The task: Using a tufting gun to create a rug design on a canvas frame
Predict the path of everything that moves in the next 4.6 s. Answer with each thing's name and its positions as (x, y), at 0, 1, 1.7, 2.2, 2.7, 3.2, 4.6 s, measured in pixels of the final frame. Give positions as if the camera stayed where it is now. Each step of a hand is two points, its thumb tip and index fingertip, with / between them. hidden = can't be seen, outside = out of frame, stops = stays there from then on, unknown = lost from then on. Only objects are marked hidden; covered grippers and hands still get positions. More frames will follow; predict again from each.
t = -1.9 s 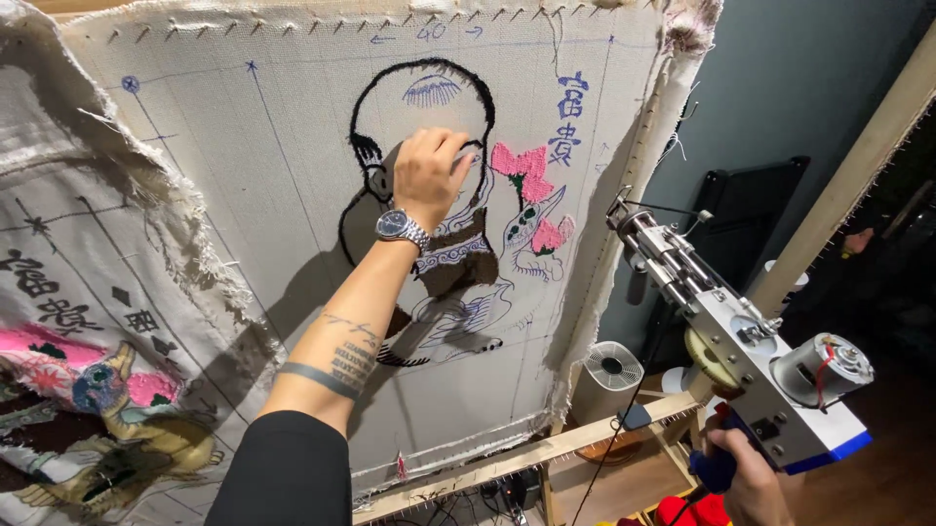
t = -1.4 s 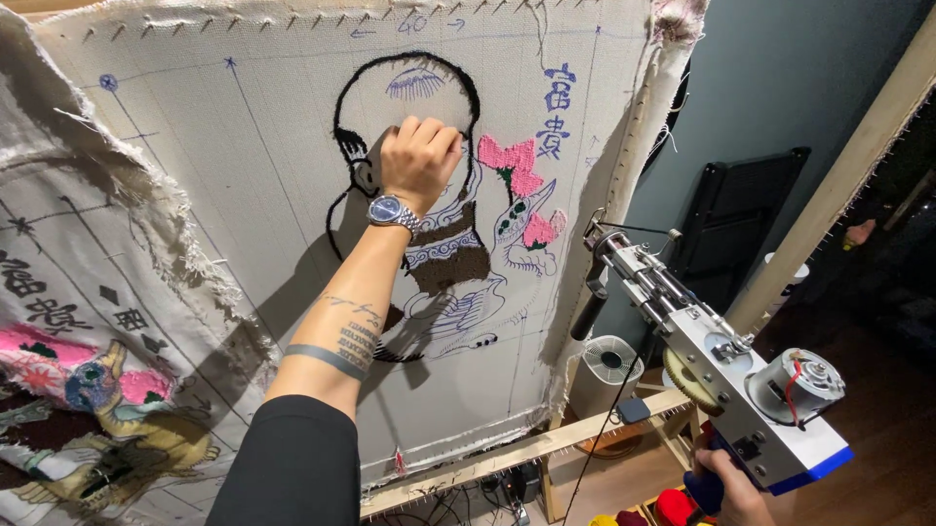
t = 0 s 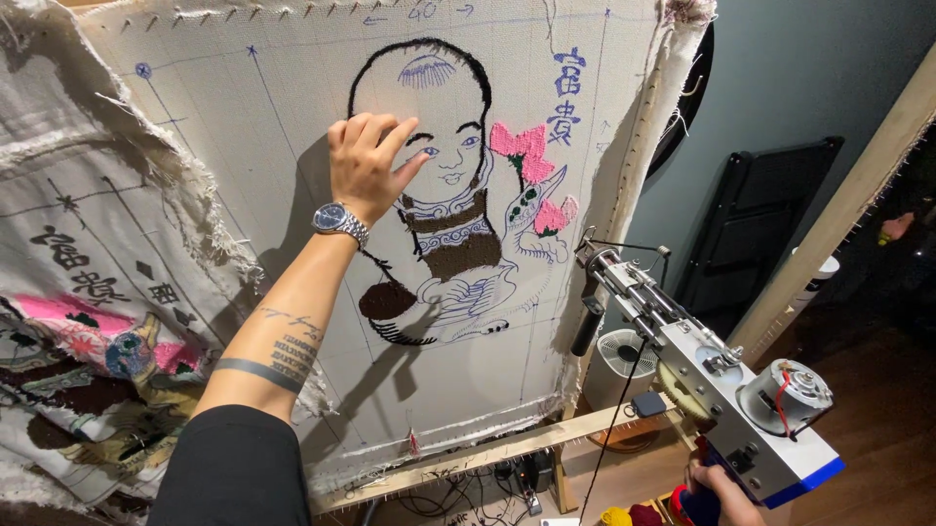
silver and blue tufting gun: (712, 383) (630, 384) (643, 400) (607, 375) (563, 338) (520, 320) (581, 259)
left hand: (427, 154)/(413, 125) (527, 381)/(535, 377) (544, 416)/(544, 423) (502, 397)/(521, 383) (456, 343)/(475, 347) (423, 341)/(432, 352) (499, 274)/(504, 264)
right hand: (697, 467)/(696, 472) (654, 469)/(654, 444) (682, 487)/(690, 478) (633, 453)/(638, 436) (589, 394)/(584, 384) (541, 355)/(546, 355) (572, 321)/(585, 321)

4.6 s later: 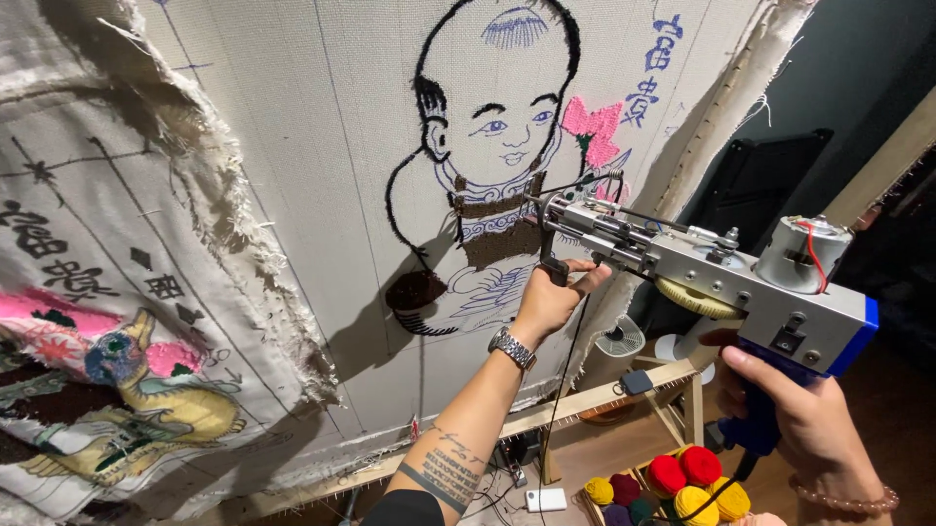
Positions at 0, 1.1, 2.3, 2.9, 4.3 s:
silver and blue tufting gun: (720, 279) (709, 250) (690, 245) (662, 237) (639, 210)
left hand: (593, 284)/(596, 272) (606, 230)/(598, 237) (592, 229)/(586, 237) (572, 216)/(561, 223) (511, 180)/(477, 198)
right hand: (728, 355)/(739, 354) (709, 322)/(694, 313) (682, 317)/(671, 316) (644, 309)/(652, 322) (607, 275)/(607, 262)

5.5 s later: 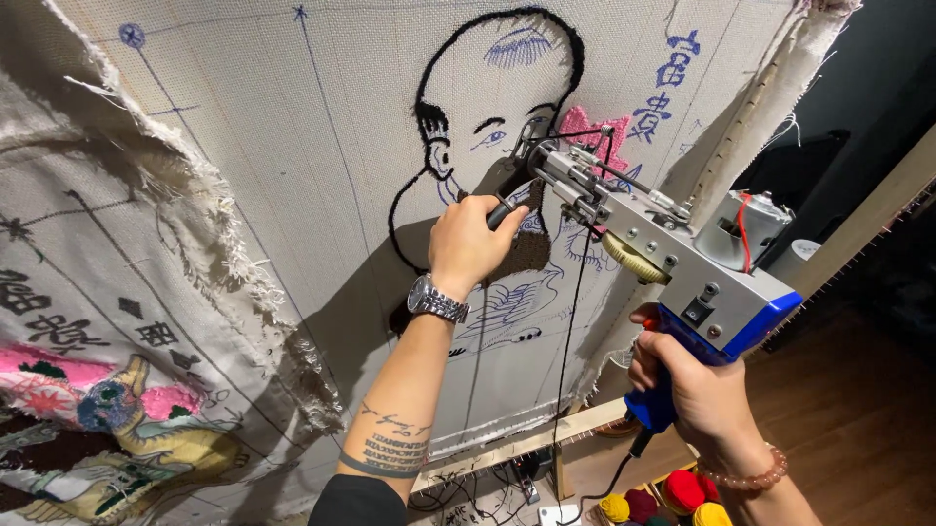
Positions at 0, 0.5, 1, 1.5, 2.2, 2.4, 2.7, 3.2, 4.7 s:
silver and blue tufting gun: (661, 245) (653, 246) (626, 258) (630, 254) (652, 239) (665, 240) (722, 274) (780, 324) (849, 403)
left hand: (525, 208)/(489, 237) (525, 205)/(486, 235) (520, 211)/(514, 226) (519, 212)/(516, 225) (524, 201)/(487, 233) (532, 206)/(500, 238) (598, 260)/(605, 242) (660, 314)/(667, 306) (569, 176)/(528, 176)
right hand: (642, 333)/(633, 324) (669, 330)/(662, 316) (707, 344)/(687, 313) (708, 322)/(688, 295) (679, 346)/(684, 339) (702, 351)/(695, 320) (751, 389)/(739, 381) (802, 448)/(775, 429) outside

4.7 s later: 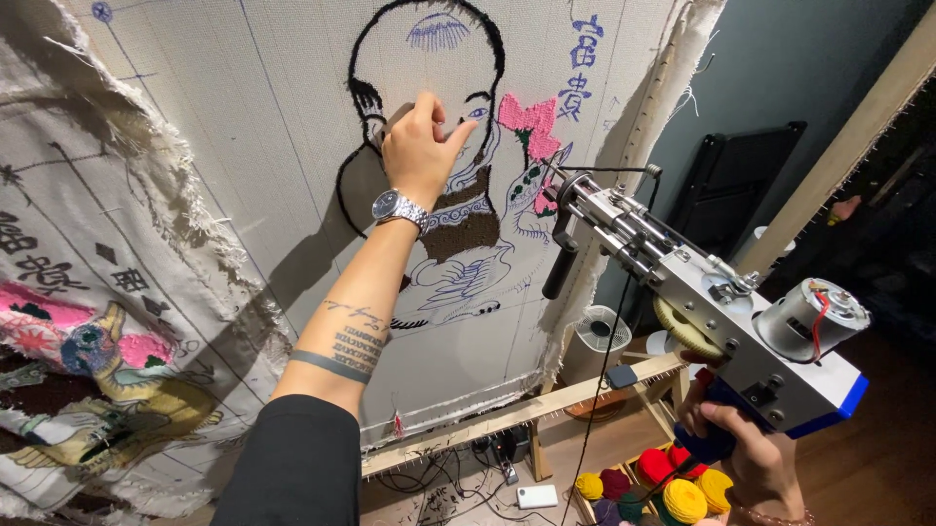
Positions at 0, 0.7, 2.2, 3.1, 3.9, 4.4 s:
silver and blue tufting gun: (708, 310) (705, 314) (676, 320) (660, 325) (638, 285) (619, 248)
left hand: (475, 125)/(439, 124) (468, 128)/(464, 122) (540, 307)/(554, 282) (558, 325)/(553, 330) (539, 291)/(541, 280) (529, 257)/(522, 251)
right hand: (706, 406)/(710, 430) (703, 419)/(706, 437) (703, 420)/(706, 413) (704, 417)/(695, 405) (681, 376)/(670, 346) (637, 313)/(630, 330)

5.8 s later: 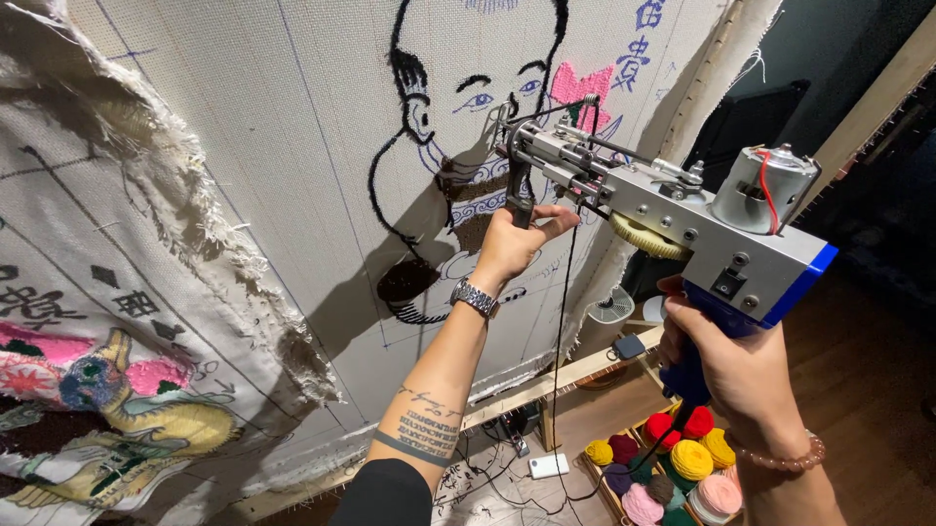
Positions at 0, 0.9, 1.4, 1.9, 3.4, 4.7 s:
silver and blue tufting gun: (673, 218) (660, 220) (683, 228) (676, 230) (603, 217) (600, 202)
left hand: (569, 220)/(555, 223) (538, 213)/(539, 212) (572, 225)/(553, 233) (551, 227)/(540, 233) (521, 177)/(505, 199) (522, 169)/(507, 202)
right hand: (668, 301)/(661, 290) (654, 307)/(634, 283) (669, 316)/(676, 344) (661, 322)/(640, 301) (706, 231)/(673, 204) (694, 217)/(664, 193)

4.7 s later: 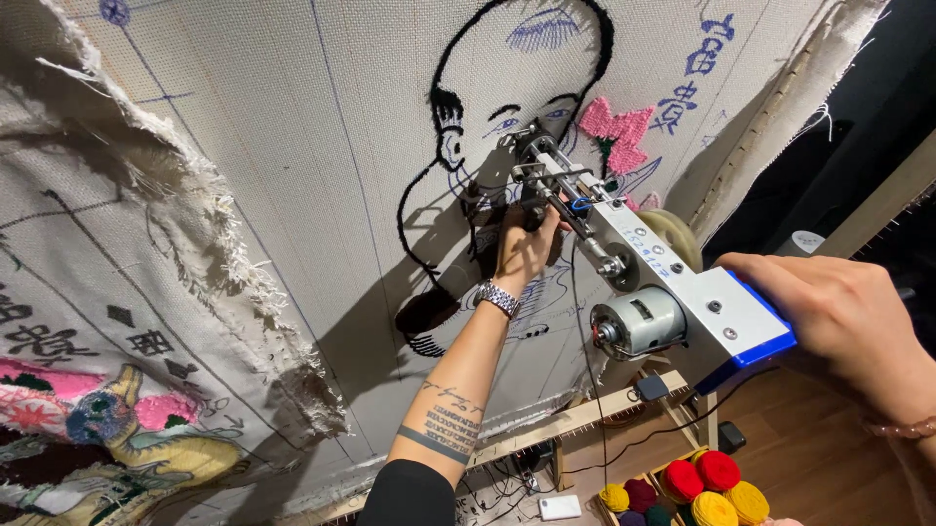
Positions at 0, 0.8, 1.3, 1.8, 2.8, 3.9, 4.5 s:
silver and blue tufting gun: (648, 263) (643, 261) (654, 252) (729, 305) (850, 378) (850, 423) (857, 422)
left hand: (560, 218)/(541, 250) (517, 226)/(556, 217) (557, 203)/(567, 231) (601, 280)/(620, 255) (563, 194)/(563, 191) (560, 195)/(554, 189) (611, 238)/(595, 214)
right hand: (764, 297)/(728, 266) (746, 340)/(706, 287) (691, 372)/(692, 340) (740, 379)/(758, 406) (834, 469)/(859, 481) outside/(865, 512) outside/(871, 504)

